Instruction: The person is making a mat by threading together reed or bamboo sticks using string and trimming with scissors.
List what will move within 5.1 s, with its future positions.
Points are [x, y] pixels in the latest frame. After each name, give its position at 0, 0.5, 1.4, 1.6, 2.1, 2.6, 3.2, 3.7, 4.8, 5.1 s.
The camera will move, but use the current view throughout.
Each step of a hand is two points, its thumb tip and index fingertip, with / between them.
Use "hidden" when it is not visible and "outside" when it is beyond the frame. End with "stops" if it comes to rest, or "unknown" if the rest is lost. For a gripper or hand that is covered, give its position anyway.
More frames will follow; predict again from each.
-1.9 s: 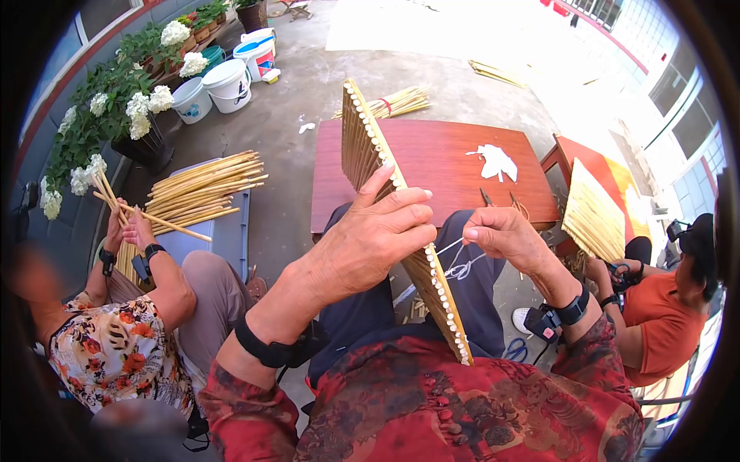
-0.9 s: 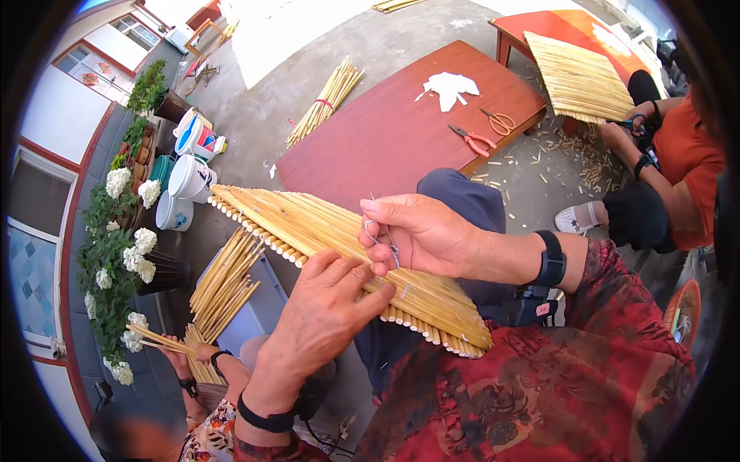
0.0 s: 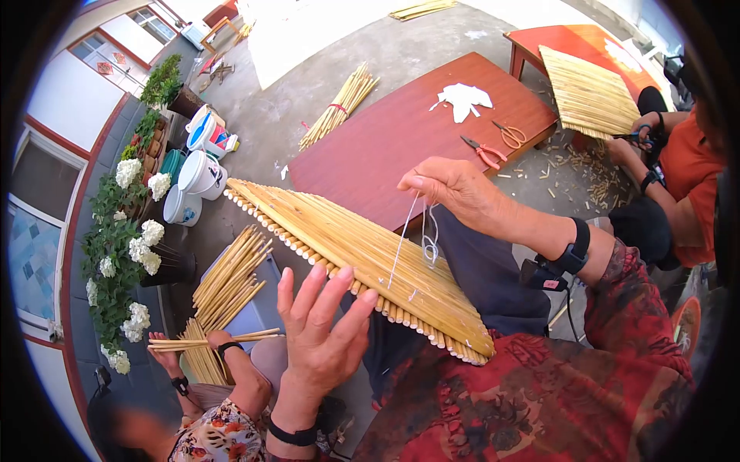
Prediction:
reed stick mat: [364, 260] [363, 259] [327, 234] [328, 243] [327, 239] [321, 236] [319, 231] stops
needle with white string: [414, 214] [403, 295] [335, 268] [369, 272] [448, 169] [329, 275] [324, 281] [320, 279] stops
left hand: [349, 326]/[339, 299] [410, 301]/[388, 276] [348, 287]/[334, 269] [343, 297]/[331, 283] [340, 296]/[328, 282] [343, 296]/[334, 282] [343, 299]/[336, 287] [344, 300]/[338, 287] stops
right hand: [423, 183]/[415, 184] [417, 290]/[406, 285] [356, 275]/[352, 277] [367, 216]/[365, 230] outside [336, 276]/[338, 273] [341, 281]/[329, 278] [335, 277]/[330, 277] [334, 268]/[330, 273] [336, 269]/[333, 272]

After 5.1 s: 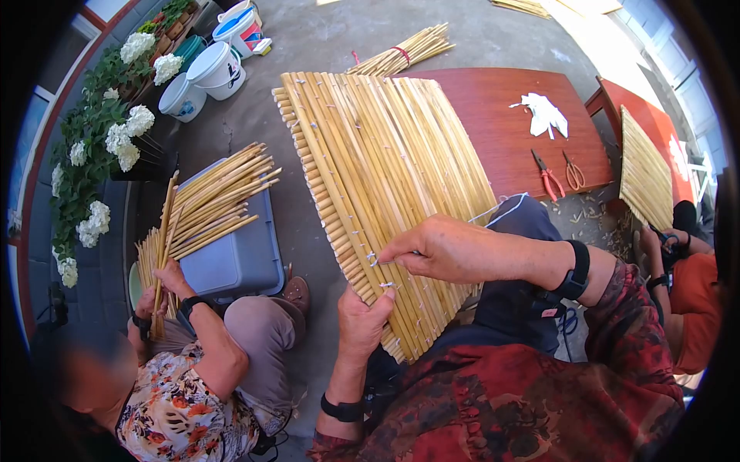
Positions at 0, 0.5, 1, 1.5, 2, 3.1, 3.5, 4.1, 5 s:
reed stick mat: [384, 191] [394, 182] [530, 171] [530, 189] [531, 192] [531, 189] [535, 194] [550, 159] [556, 152]
needle with white string: [376, 262] [391, 258] [534, 282] hidden hidden hidden hidden [517, 264] [520, 265]
left hand: [390, 291]/[381, 267] [408, 293]/[395, 266] [499, 317]/[495, 264] [507, 333]/[509, 269] [501, 335]/[505, 272] [496, 332]/[503, 265] [498, 332]/[507, 263] [519, 307]/[524, 249] [515, 302]/[526, 250]
right hand: [404, 263]/[391, 262] [434, 267]/[413, 256] [559, 296]/[548, 282] [580, 300]/[567, 288] [568, 302]/[557, 286] [559, 297]/[548, 287] [553, 301]/[545, 289] [567, 270]/[562, 237] [567, 270]/[561, 236]

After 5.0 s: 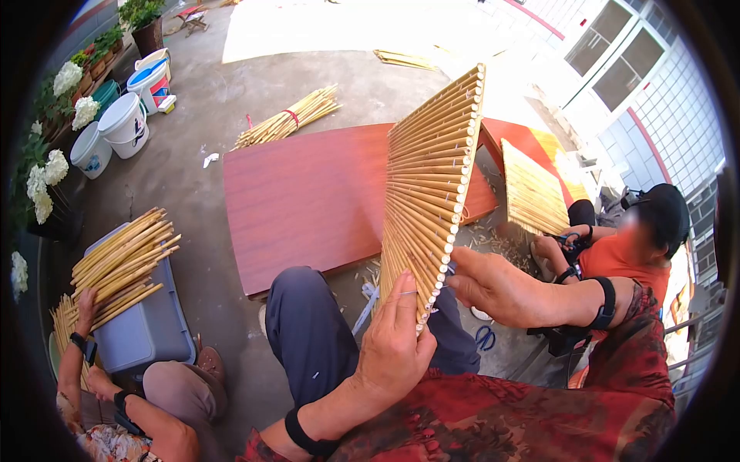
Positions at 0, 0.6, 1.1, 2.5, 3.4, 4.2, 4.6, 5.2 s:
reed stick mat: [425, 191] [420, 181] [432, 208] [313, 217] stops
needle with white string: [409, 292] [401, 285] [436, 299] hidden hidden hidden hidden hidden
red-handled pliers: hidden hidden hidden [422, 216] [369, 296] [360, 286] [355, 284] [351, 281]
left hand: [415, 326]/[411, 279] [422, 324]/[409, 272] [416, 331]/[445, 279] [314, 299]/[317, 274] [368, 311]/[371, 307] [362, 297]/[365, 295] [358, 296]/[363, 293] [332, 284]/[335, 283]
right hand: [454, 286]/[443, 260] [445, 270]/[427, 268] [516, 194]/[496, 176] [437, 222]/[434, 222] [383, 293]/[385, 293] [367, 289]/[371, 284] stops

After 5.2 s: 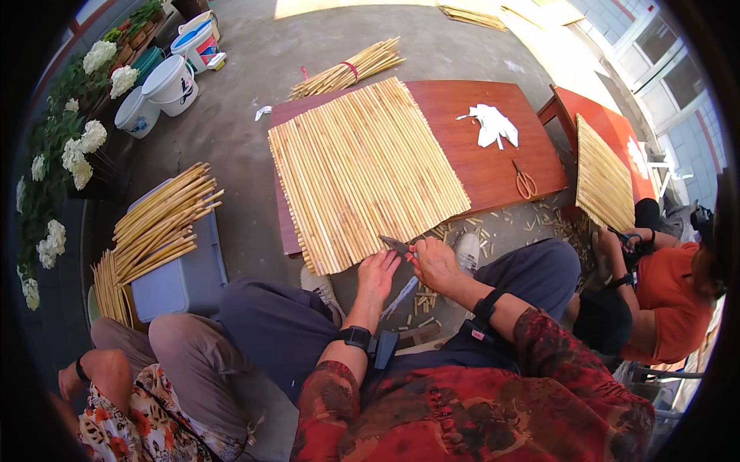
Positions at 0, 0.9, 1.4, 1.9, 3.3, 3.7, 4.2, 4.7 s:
reed stick mat: [364, 173] [364, 173] [364, 173] [364, 173] [364, 173] [364, 173] [359, 169] [326, 197]
needle with white string: hidden hidden [366, 247] [367, 240] [368, 245] [367, 232] [405, 207] [395, 223]
red-handled pliers: [402, 248] [373, 247] [420, 223] [505, 169] [498, 190] stops
left hand: [381, 250]/[386, 248] [382, 247]/[386, 245] [372, 242]/[361, 229] [366, 235]/[374, 232] [380, 244]/[382, 236] [355, 256]/[361, 261] [368, 233]/[363, 226] [315, 268]/[303, 245]
right hand: [416, 265]/[420, 251] [390, 263]/[394, 247] [438, 246]/[439, 225] [516, 190]/[516, 183] [375, 246]/[376, 239] [374, 204]/[370, 213] [450, 120]/[440, 126] [399, 247]/[401, 253]

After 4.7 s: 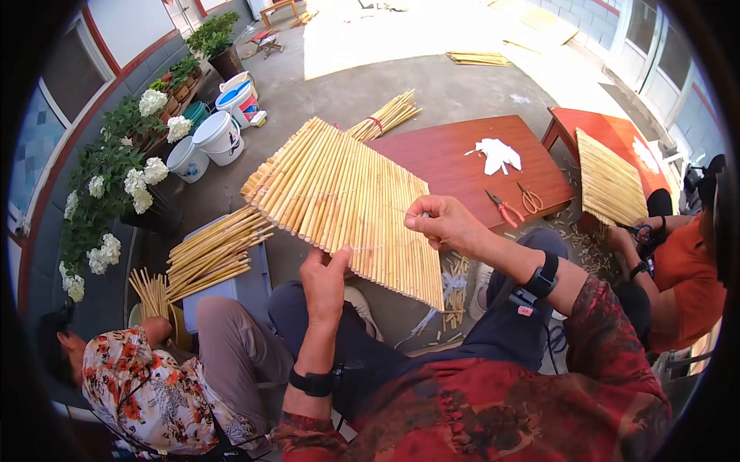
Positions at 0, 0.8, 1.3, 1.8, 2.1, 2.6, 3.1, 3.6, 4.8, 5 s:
reed stick mat: [353, 208] [423, 230] [423, 230] [423, 230] [423, 230] [423, 230] [423, 230] [400, 228] [396, 234] [393, 227]
needle with white string: [395, 216] [401, 315] [465, 291] [489, 236] [472, 249] [456, 271] [487, 251] [484, 278] [489, 258] [512, 245]
left hand: [346, 252]/[339, 241] [396, 334]/[384, 302] [383, 331]/[388, 324] [400, 320]/[410, 313] [399, 347]/[399, 337] [414, 326]/[413, 321] [422, 325]/[419, 314] [433, 320]/[411, 299] [405, 334]/[393, 321] [391, 326]/[381, 311]
right hand: [399, 231]/[403, 237] [438, 309]/[433, 306] [507, 242]/[500, 238] [532, 156]/[520, 148] [506, 204]/[503, 196] [452, 298]/[439, 306] [526, 190]/[510, 192] [490, 247]/[475, 258] [534, 192]/[532, 190] [514, 227]/[507, 215]

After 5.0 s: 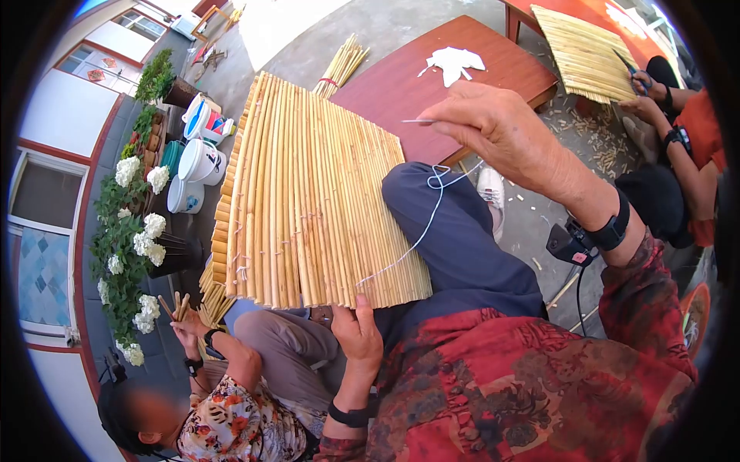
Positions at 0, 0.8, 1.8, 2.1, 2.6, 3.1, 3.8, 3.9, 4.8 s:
reed stick mat: [318, 202] [296, 188] [298, 187] [297, 188] [292, 186] [291, 191] [287, 190] [291, 193] [308, 178]
needle with white string: [439, 182] [419, 189] [420, 191] [420, 191] [419, 182] [406, 201] [384, 204] [376, 212] [376, 254]
left hand: [359, 296]/[349, 282] [291, 291]/[298, 271] [302, 291]/[300, 273] [302, 291]/[300, 275] [311, 285]/[309, 271] [324, 282]/[326, 271] [351, 278]/[335, 260] [357, 273]/[335, 254] [406, 280]/[343, 249]
right hand: [431, 159]/[421, 147] [333, 268]/[322, 262] [343, 277]/[323, 268] [344, 277]/[325, 268] [347, 272]/[339, 266] [352, 271]/[345, 262] [371, 268]/[355, 258] [373, 264]/[359, 254] [413, 260]/[387, 254]

